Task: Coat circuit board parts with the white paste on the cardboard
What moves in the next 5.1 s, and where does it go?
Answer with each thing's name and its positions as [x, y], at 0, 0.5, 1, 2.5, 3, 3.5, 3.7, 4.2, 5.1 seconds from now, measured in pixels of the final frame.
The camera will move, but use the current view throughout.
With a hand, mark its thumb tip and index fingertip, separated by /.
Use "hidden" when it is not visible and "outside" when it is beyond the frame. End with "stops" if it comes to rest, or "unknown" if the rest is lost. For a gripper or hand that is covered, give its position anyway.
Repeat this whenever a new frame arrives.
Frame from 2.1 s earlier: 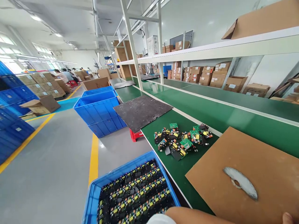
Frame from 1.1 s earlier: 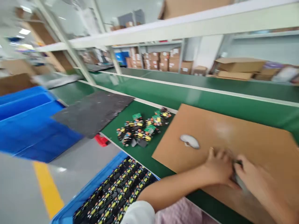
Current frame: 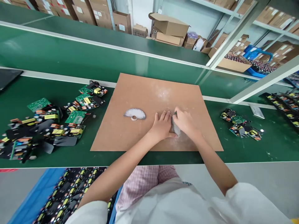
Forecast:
green circuit board with black flap: [176, 114] [176, 120] [177, 125] [179, 104] [178, 104] [177, 105] [181, 116] [175, 121] [177, 121]
right hand: [178, 119]/[176, 118] [177, 123]/[175, 119] [178, 125]/[175, 121] [171, 112]/[171, 108] [171, 112]/[171, 109] [170, 111]/[170, 110] [171, 122]/[171, 115] [176, 122]/[174, 119] [178, 122]/[176, 120]

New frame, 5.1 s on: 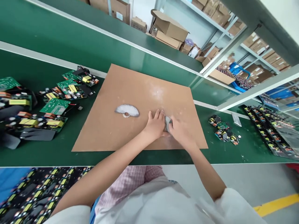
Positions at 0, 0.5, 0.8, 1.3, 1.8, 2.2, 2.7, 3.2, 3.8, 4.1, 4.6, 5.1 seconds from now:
green circuit board with black flap: [171, 122] [178, 127] [192, 127] [218, 118] stops
green circuit board with black flap: [74, 90] [74, 90] [74, 90] [74, 90] [74, 90] [74, 90] [77, 87] [82, 86] [177, 110] [179, 117] [182, 119] [177, 116]
right hand: [171, 123]/[170, 121] [178, 128]/[175, 126] [195, 123]/[182, 120] [212, 129]/[210, 121] [184, 127]/[180, 121] [177, 141]/[176, 125] [181, 122]/[174, 117] [175, 121]/[167, 122] [173, 118]/[182, 100] [175, 117]/[174, 109] [183, 121]/[182, 102] [192, 115]/[187, 100]

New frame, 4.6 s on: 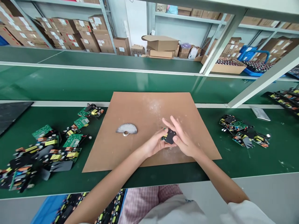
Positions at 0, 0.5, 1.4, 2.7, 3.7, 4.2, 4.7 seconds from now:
green circuit board with black flap: [170, 136] [168, 132] [165, 128] [168, 133] [167, 129] [168, 128] [169, 130]
left hand: [169, 129]/[174, 130] [173, 134]/[172, 129] [171, 132]/[169, 125] [170, 133]/[173, 129] [172, 131]/[168, 130] [170, 130]/[167, 131] [168, 133]/[165, 133]
right hand: [173, 137]/[170, 117] [181, 129]/[176, 113] [171, 129]/[165, 122] [166, 138]/[165, 125] [170, 133]/[170, 119] [170, 130]/[169, 128] [168, 134]/[170, 132]

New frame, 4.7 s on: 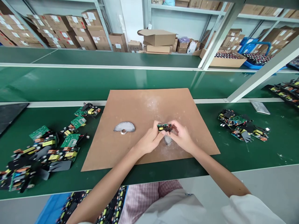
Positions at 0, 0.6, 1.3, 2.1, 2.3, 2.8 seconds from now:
green circuit board with black flap: [165, 128] [166, 126] [168, 126] [173, 133] [170, 135] [170, 132]
left hand: [165, 130]/[162, 130] [162, 127]/[166, 126] [161, 123]/[160, 133] [169, 145]/[162, 124] stops
right hand: [165, 131]/[167, 129] [167, 129]/[165, 123] [170, 125]/[167, 124] [171, 132]/[171, 128] [169, 134]/[169, 130] [167, 130]/[168, 128]

